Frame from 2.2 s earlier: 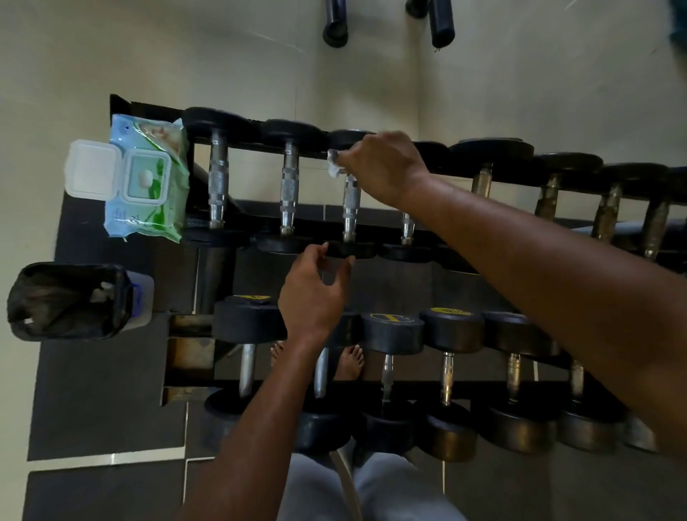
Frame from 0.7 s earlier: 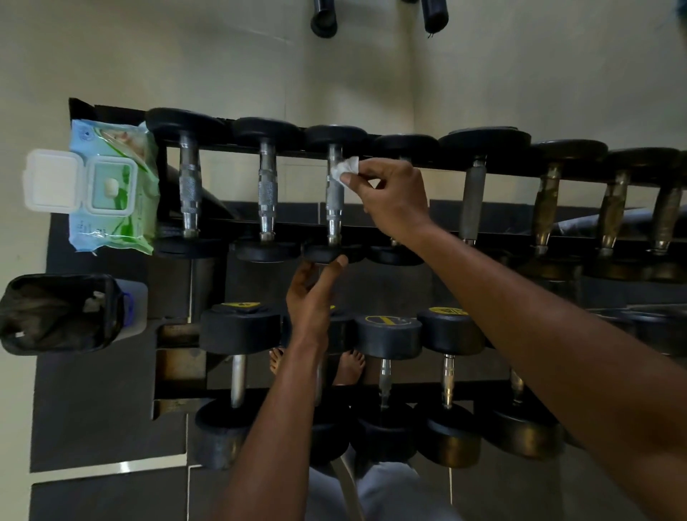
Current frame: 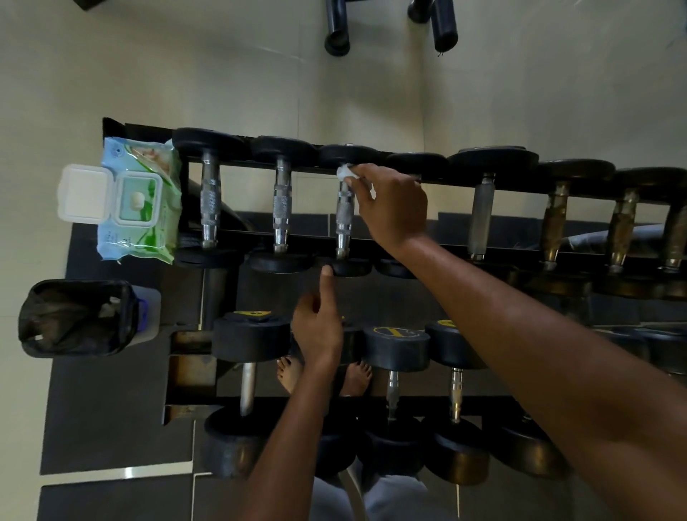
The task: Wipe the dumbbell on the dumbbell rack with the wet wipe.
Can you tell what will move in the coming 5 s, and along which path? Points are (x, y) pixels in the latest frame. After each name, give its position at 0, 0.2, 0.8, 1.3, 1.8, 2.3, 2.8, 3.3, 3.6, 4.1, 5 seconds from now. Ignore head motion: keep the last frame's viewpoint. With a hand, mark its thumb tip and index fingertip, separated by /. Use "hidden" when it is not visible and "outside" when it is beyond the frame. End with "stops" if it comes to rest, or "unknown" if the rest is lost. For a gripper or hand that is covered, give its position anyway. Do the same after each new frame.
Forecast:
white wet wipe: (347, 174) (345, 177) (347, 244) (361, 216) (349, 180) (325, 184) (325, 239) (337, 238) (420, 234) (413, 234) (416, 249)
left hand: (329, 271)/(338, 295) (354, 270)/(324, 263) (356, 268)/(323, 263) (357, 269)/(325, 263) (355, 269)/(323, 263) (354, 268)/(320, 263) (356, 271)/(300, 268) (357, 270)/(307, 264) (392, 276)/(356, 270) (418, 268)/(387, 259) (421, 271)/(393, 265)
right hand: (354, 172)/(355, 169) (353, 178)/(353, 175) (349, 251)/(356, 248) (359, 207)/(367, 219) (355, 181)/(354, 185) (337, 178)/(329, 183) (323, 238)/(323, 231) (340, 240)/(344, 237) (424, 247)/(422, 218) (427, 238)/(416, 228) (422, 252)/(418, 249)

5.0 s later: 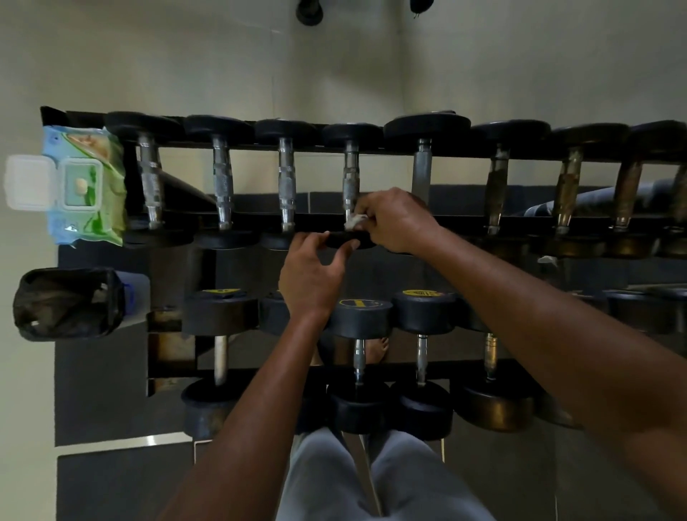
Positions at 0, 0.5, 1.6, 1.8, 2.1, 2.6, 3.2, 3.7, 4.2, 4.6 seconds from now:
white wet wipe: (355, 221) (350, 221) (349, 154) (354, 153) (364, 164) (362, 208) (333, 159) (334, 197) (334, 205) (347, 162)
left hand: (354, 241)/(331, 238) (353, 242)/(330, 240) (354, 242)/(332, 241) (353, 243)/(332, 244) (354, 243)/(333, 244) (353, 241)/(332, 245) (351, 242)/(324, 233) (351, 240)/(322, 233) (366, 249)/(330, 245) (353, 249)/(345, 253)
right hand: (362, 224)/(357, 220) (355, 224)/(351, 215) (354, 158)/(354, 169) (354, 152)/(354, 160) (357, 154)/(362, 162) (358, 203)/(362, 210) (343, 153)/(334, 153) (334, 184)/(330, 186) (341, 206)/(334, 200) (352, 166)/(349, 160)

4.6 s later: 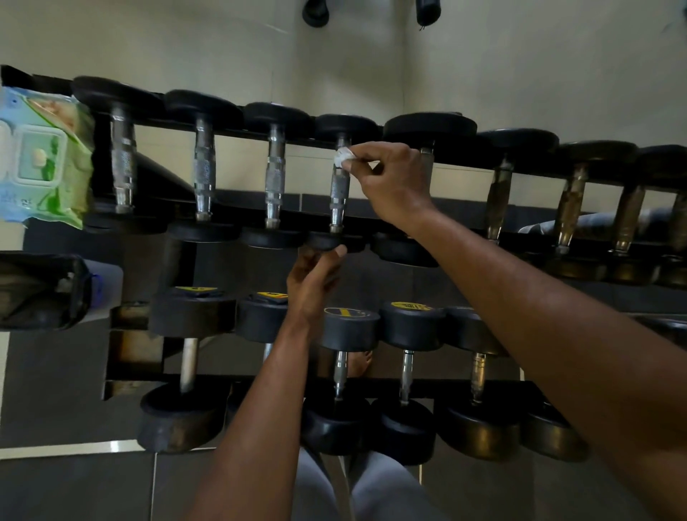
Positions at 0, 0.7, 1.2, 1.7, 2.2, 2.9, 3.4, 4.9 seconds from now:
white wet wipe: (343, 157) (343, 145) (332, 211) (347, 220) (356, 179) (326, 146) (325, 195) (437, 218)
small black dumbbell with ridged chrome handle: (339, 184) (340, 184) (341, 182) (340, 183) (340, 183) (339, 184) (340, 185) (355, 184)
left hand: (344, 252)/(334, 257) (338, 243)/(331, 257) (340, 243)/(318, 233) (339, 241)/(316, 239) (342, 240)/(317, 237) (339, 242)/(317, 237) (342, 245)/(308, 261) (457, 256)/(396, 234)
right hand: (349, 162)/(346, 156) (352, 146)/(353, 144) (344, 211)/(341, 209) (347, 220)/(354, 219) (353, 173)/(355, 177) (342, 144)/(333, 148) (320, 182)/(315, 179) (447, 223)/(442, 211)

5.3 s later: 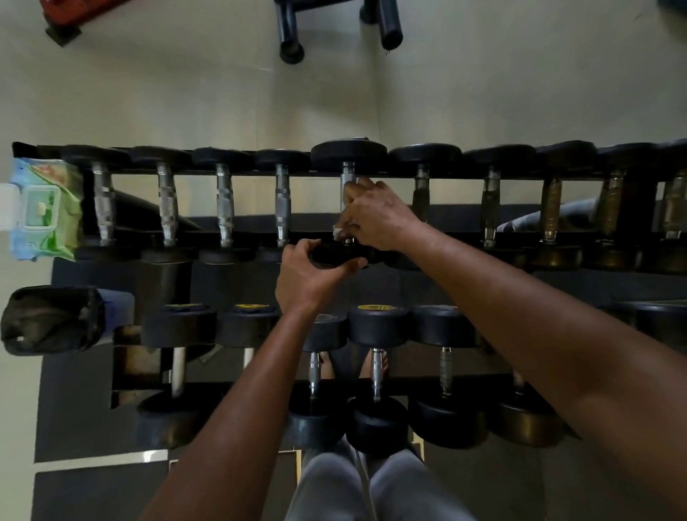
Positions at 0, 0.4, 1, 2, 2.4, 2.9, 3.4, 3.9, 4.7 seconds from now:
white wet wipe: (338, 231) (333, 233) (361, 230) (350, 229) (349, 220) (347, 176) (358, 173) (361, 203) (335, 178)
right hand: (338, 232)/(336, 226) (333, 229)/(336, 229) (363, 233)/(364, 232) (347, 232)/(352, 224) (349, 217)/(356, 211) (350, 171)/(354, 181) (353, 179)/(358, 181) (353, 204)/(360, 216) (348, 173)/(350, 179)

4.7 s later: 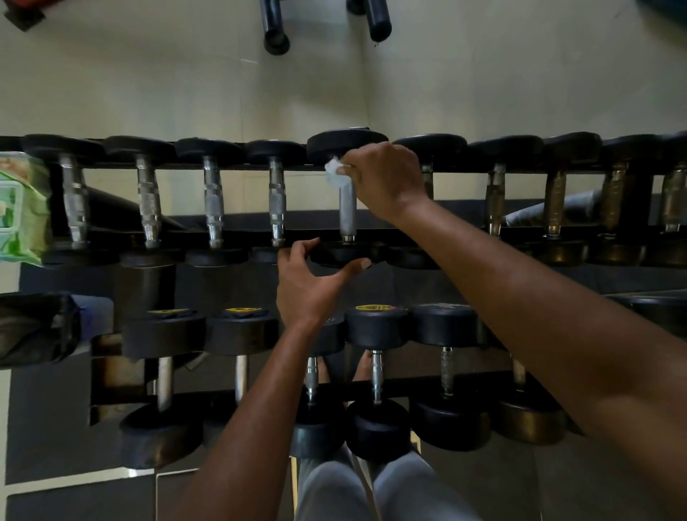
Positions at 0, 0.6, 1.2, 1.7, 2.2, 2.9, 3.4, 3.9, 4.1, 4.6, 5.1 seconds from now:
white wet wipe: (336, 172) (329, 181) (334, 216) (345, 200) (353, 187) (352, 180) (347, 169) (340, 171) (341, 170) (341, 194) (344, 231)
left hand: (366, 257)/(321, 238) (367, 260)/(319, 238) (367, 258)/(310, 247) (372, 260)/(329, 254) (369, 261)/(329, 257) (377, 259)/(322, 252) (367, 255)/(339, 252) (341, 256)/(335, 256) (308, 264)/(326, 266) (356, 257)/(312, 238) (368, 255)/(319, 244)
right hand: (350, 166)/(352, 173) (342, 170)/(339, 176) (337, 206)/(327, 206) (346, 198)/(344, 194) (359, 186)/(358, 181) (355, 178)/(355, 175) (355, 165)/(354, 159) (347, 174)/(347, 162) (346, 172)/(347, 160) (345, 197)/(344, 185) (344, 231)/(348, 230)

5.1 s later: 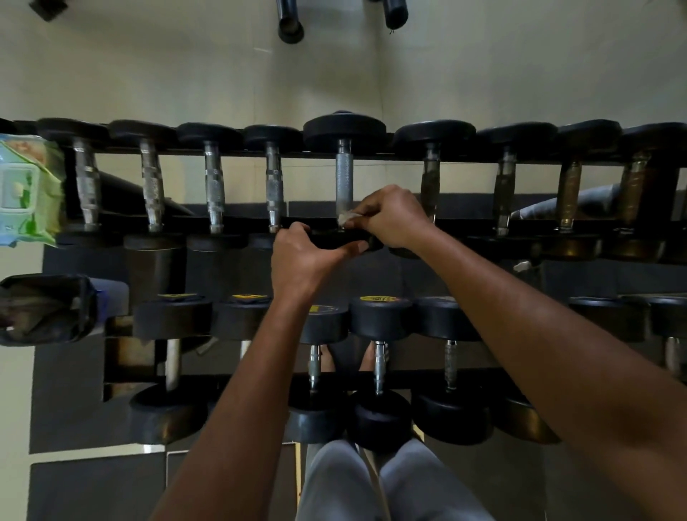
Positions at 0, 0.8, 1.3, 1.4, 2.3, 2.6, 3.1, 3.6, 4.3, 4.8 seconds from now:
white wet wipe: (347, 219) (363, 162) (329, 153) (331, 157) (325, 210) (325, 225) (344, 213) (457, 230) (444, 215) (427, 226)
left hand: (368, 243)/(321, 231) (365, 243)/(329, 236) (364, 240)/(312, 228) (363, 241)/(306, 229) (359, 241)/(299, 236) (359, 244)/(299, 238) (358, 245)/(304, 241) (391, 262)/(362, 256) (458, 244)/(406, 242) (463, 246)/(408, 243)
right hand: (346, 219)/(351, 218) (358, 159)/(365, 165) (335, 150)/(332, 151) (345, 154)/(334, 160) (329, 207)/(330, 209) (334, 216)/(327, 224) (342, 207)/(341, 202) (467, 228)/(464, 216) (452, 223)/(440, 207) (423, 225)/(433, 225)

